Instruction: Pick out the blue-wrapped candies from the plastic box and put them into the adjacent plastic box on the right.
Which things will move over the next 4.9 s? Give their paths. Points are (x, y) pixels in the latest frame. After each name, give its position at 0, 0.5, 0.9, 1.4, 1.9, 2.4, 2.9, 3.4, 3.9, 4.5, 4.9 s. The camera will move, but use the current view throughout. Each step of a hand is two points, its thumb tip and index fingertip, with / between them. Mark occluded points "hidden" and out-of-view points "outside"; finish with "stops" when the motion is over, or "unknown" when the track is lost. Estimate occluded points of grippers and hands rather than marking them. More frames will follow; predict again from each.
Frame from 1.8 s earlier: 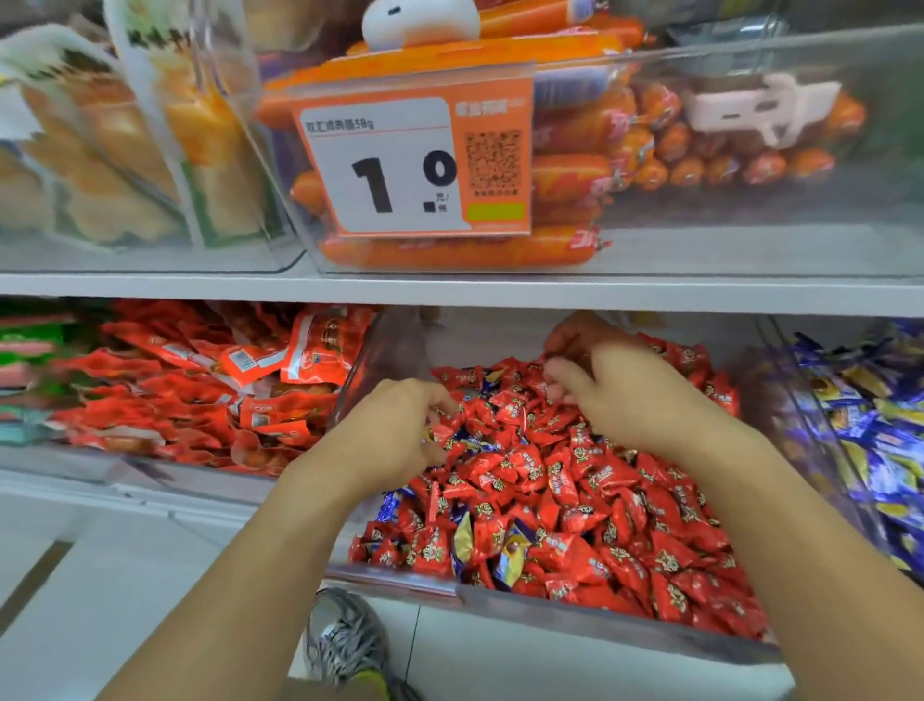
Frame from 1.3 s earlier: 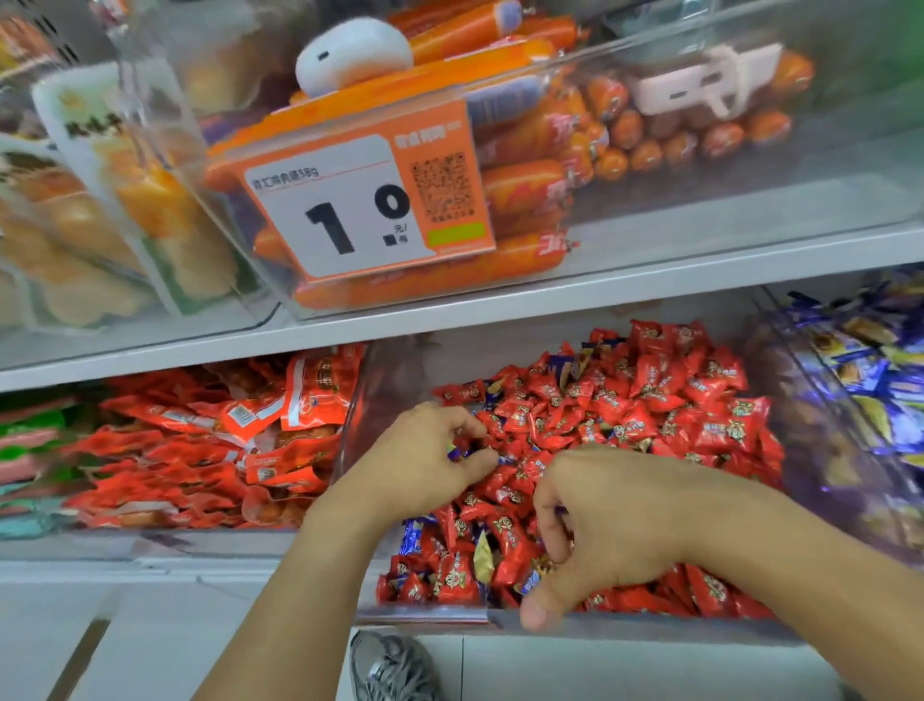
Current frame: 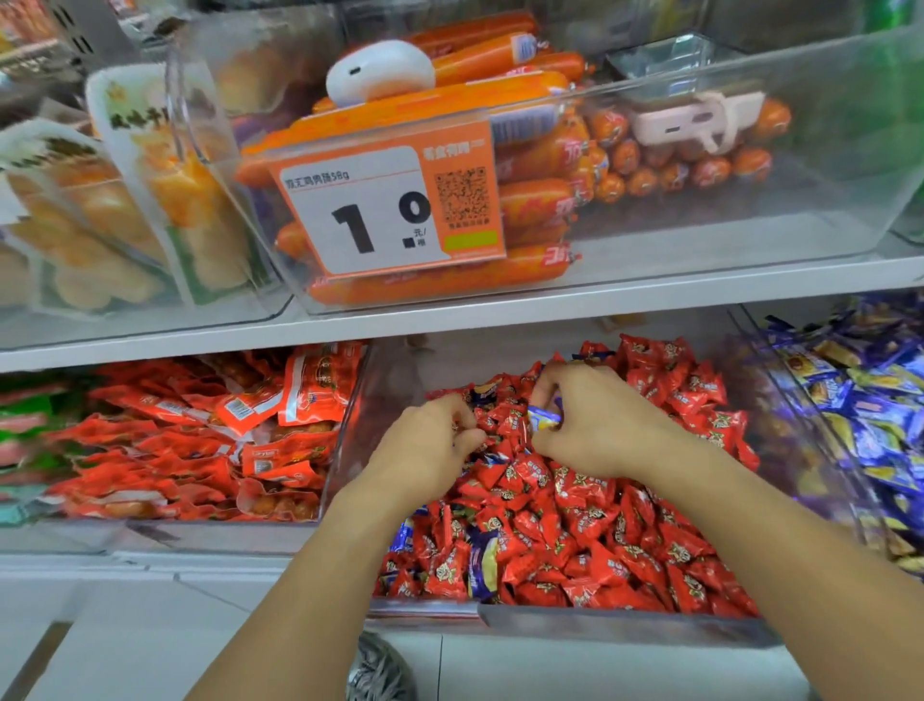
blue-wrapped candy: (544, 418) (546, 417) (521, 443) (542, 443) (542, 444) (562, 416) (795, 377) hidden hidden hidden hidden
bunch of blue-wrapped candies: hidden (451, 437) (470, 456) (477, 425) (485, 425) (493, 424) (630, 454) hidden hidden hidden hidden
left hand: (487, 431)/(475, 434) (481, 442)/(470, 448) (486, 464)/(485, 470) (478, 417)/(464, 441) (516, 429)/(522, 436) (491, 384)/(481, 412) (669, 389)/(657, 407) outside (683, 508)/(673, 469) (576, 455)/(543, 446) (528, 408)/(486, 378)
right hand: (538, 433)/(528, 411) (533, 423)/(522, 434) (521, 456)/(546, 444) (532, 411)/(527, 414) (538, 447)/(539, 421) (557, 411)/(544, 405) (749, 375)/(750, 382) outside (686, 531)/(669, 480) (604, 365)/(604, 361) (581, 381)/(543, 366)

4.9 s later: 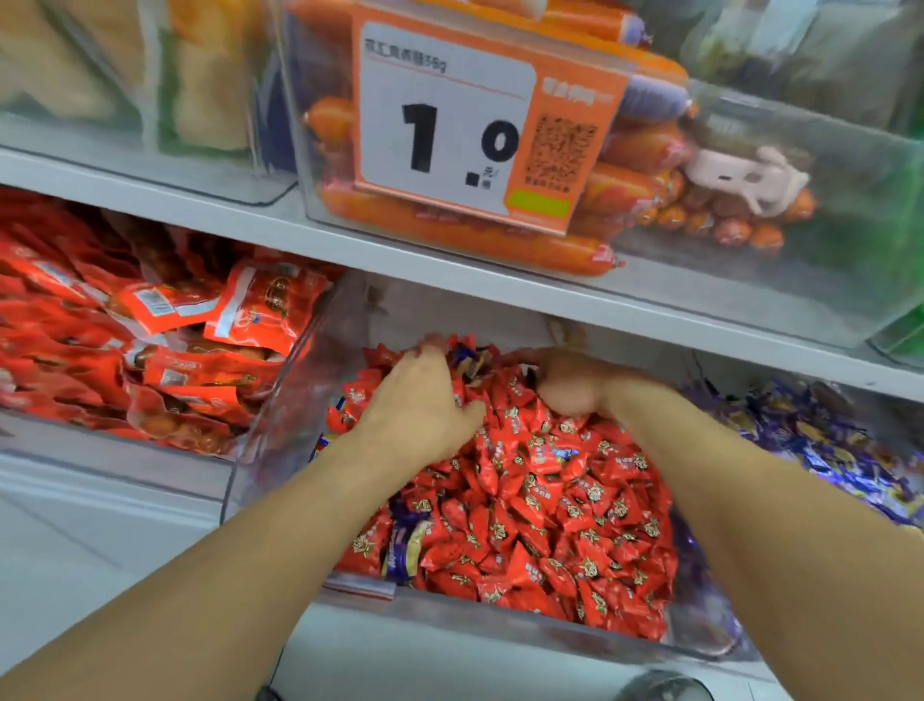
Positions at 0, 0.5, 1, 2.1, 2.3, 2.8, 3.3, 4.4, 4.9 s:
bunch of blue-wrapped candies: hidden (540, 404) (604, 425) (610, 404) (577, 442) (495, 393) (447, 365) (895, 480) hidden
blue-wrapped candy: hidden hidden hidden (444, 375) (416, 438) (410, 438) hidden hidden hidden
left hand: (483, 399)/(447, 357) (513, 474)/(501, 383) (505, 464)/(498, 456) (458, 394)/(482, 362) (450, 473)/(444, 458) (432, 464)/(401, 445) (415, 376)/(407, 369) (881, 465)/(844, 491) (708, 468)/(719, 441)
right hand: (531, 387)/(498, 362) (531, 419)/(472, 382) (563, 425)/(537, 399) (620, 394)/(584, 398) (521, 423)/(554, 460) (533, 377)/(498, 352) (452, 369)/(443, 343) (906, 431)/(882, 474) (861, 439)/(841, 423)

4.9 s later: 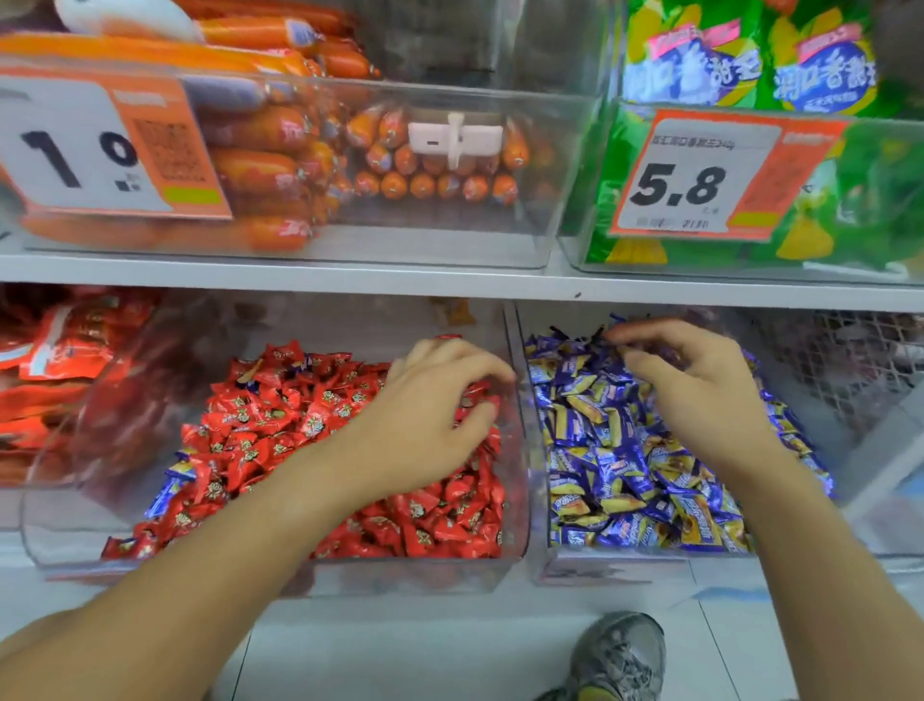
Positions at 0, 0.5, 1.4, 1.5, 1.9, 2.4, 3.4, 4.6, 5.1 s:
bunch of blue-wrapped candies: hidden hidden (313, 357) (309, 356) (329, 371) (371, 403) (408, 388) (327, 384) (542, 370)
blue-wrapped candy: hidden hidden hidden hidden hidden hidden hidden (240, 383) (454, 362)
left hand: (493, 401)/(512, 375) (378, 435)/(385, 412) (295, 379)/(275, 380) (294, 383)/(277, 386) (310, 383)/(292, 365) (296, 416)/(334, 380) (371, 395)/(362, 391) (289, 370)/(290, 403) (479, 360)/(486, 361)
right hand: (633, 348)/(608, 337) (429, 369)/(424, 350) (332, 347)/(302, 335) (322, 364)/(294, 336) (310, 388)/(277, 359) (333, 459)/(329, 402) (402, 383)/(387, 375) (278, 396)/(283, 374) (528, 347)/(516, 345)

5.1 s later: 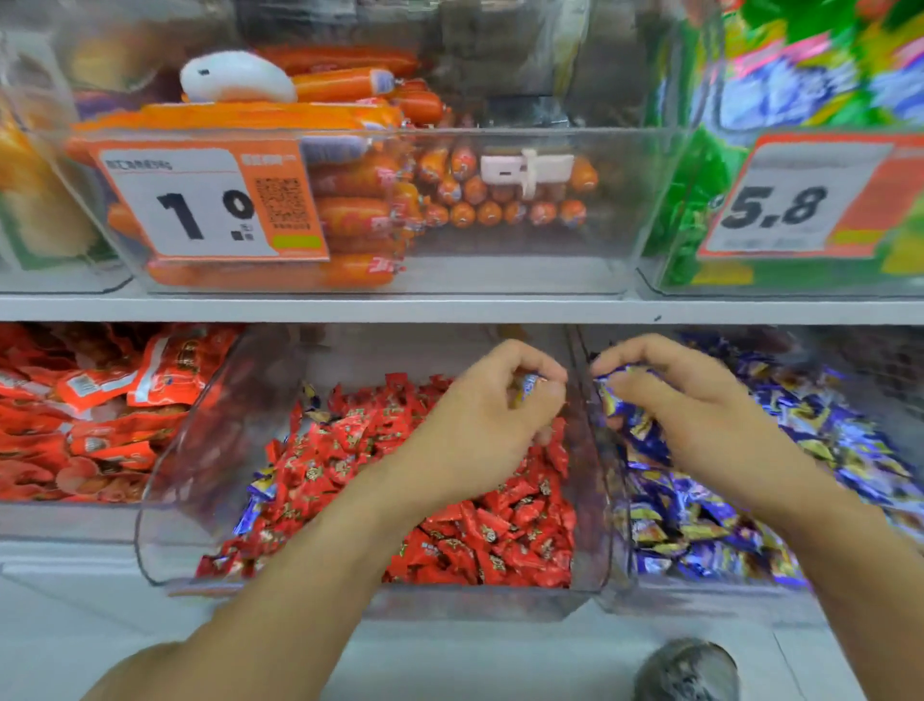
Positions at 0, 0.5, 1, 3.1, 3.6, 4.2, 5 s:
handful of red and blue candies: hidden hidden hidden (372, 512) (387, 495) (440, 459) hidden
left hand: (552, 384)/(560, 385) (597, 400)/(603, 347) (337, 490)/(352, 442) (356, 569)/(377, 477) (378, 553)/(396, 461) (407, 464)/(433, 417) (394, 472)/(367, 487)
right hand: (601, 370)/(589, 368) (643, 432)/(621, 381) (590, 383)/(588, 377) (372, 590)/(351, 459) (393, 568)/(366, 444) (449, 523)/(451, 422) (401, 477)/(401, 451)

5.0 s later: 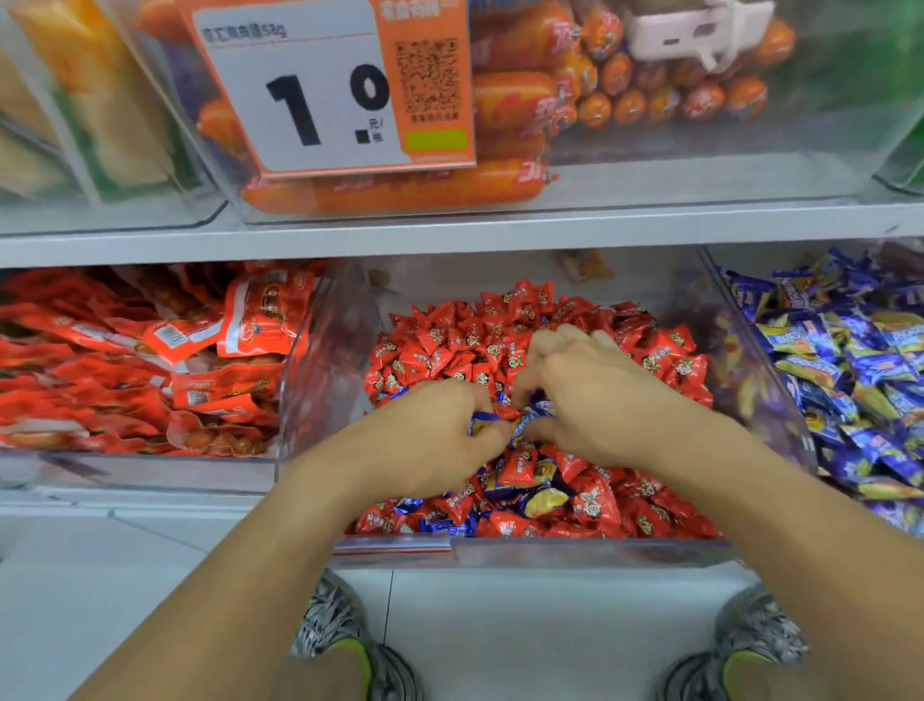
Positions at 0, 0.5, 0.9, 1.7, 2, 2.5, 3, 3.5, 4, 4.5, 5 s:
bunch of blue-wrapped candies: (537, 412) (581, 347) (560, 357) (570, 355) (562, 403) (564, 414) (562, 371) (570, 329) (740, 330) outside hidden
bunch of blue-wrapped candies: (485, 422) (520, 465) (519, 441) (518, 402) (477, 383) (502, 454) (494, 441) (521, 377) (660, 372) (889, 341) hidden
left hand: (510, 424)/(480, 441) (539, 482)/(519, 479) (484, 399)/(496, 393) (505, 403)/(522, 383) (512, 406)/(487, 387) (531, 490)/(517, 444) (521, 467)/(492, 446) (573, 359)/(560, 383) (762, 408)/(722, 376) outside (637, 508)/(639, 426)
right hand: (510, 429)/(505, 401) (570, 362)/(560, 339) (558, 369)/(528, 358) (550, 371)/(540, 365) (541, 437)/(526, 409) (528, 444)/(532, 424) (554, 384)/(556, 369) (562, 335)/(553, 350) (732, 345)/(698, 357) outside (780, 351)/(756, 332)

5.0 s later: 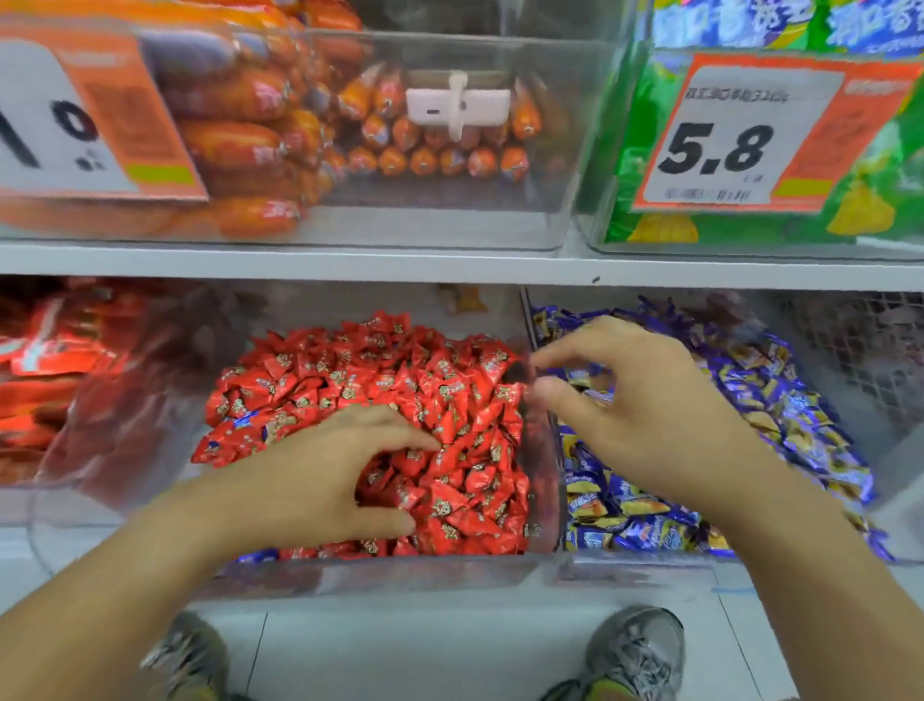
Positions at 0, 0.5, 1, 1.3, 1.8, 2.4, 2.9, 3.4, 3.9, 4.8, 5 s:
bunch of blue-wrapped candies: hidden (370, 469) (371, 435) (338, 435) (359, 439) (390, 423) (347, 450) (343, 424) (350, 418) (353, 402) (357, 408)
bunch of blue-wrapped candies: hidden hidden hidden hidden (261, 441) (252, 469) (245, 492) (265, 507) (257, 454) (326, 470) (314, 480)
left hand: (423, 527)/(446, 448) (261, 477)/(298, 466) (306, 508)/(342, 453) (308, 511)/(329, 451) (280, 455)/(279, 443) (317, 412)/(272, 450) (264, 535)/(265, 519) (274, 532)/(257, 511) (264, 467)/(275, 453) (330, 500)/(324, 478) (308, 524)/(336, 474)
right hand: (535, 379)/(523, 361) (375, 516)/(379, 441) (358, 431)/(373, 434) (351, 442)/(316, 426) (324, 472)/(332, 452) (348, 428)/(348, 443) (320, 459)/(351, 436) (312, 437)/(343, 434) (339, 417)/(357, 432) (332, 395)/(363, 413) (335, 399)/(368, 416)

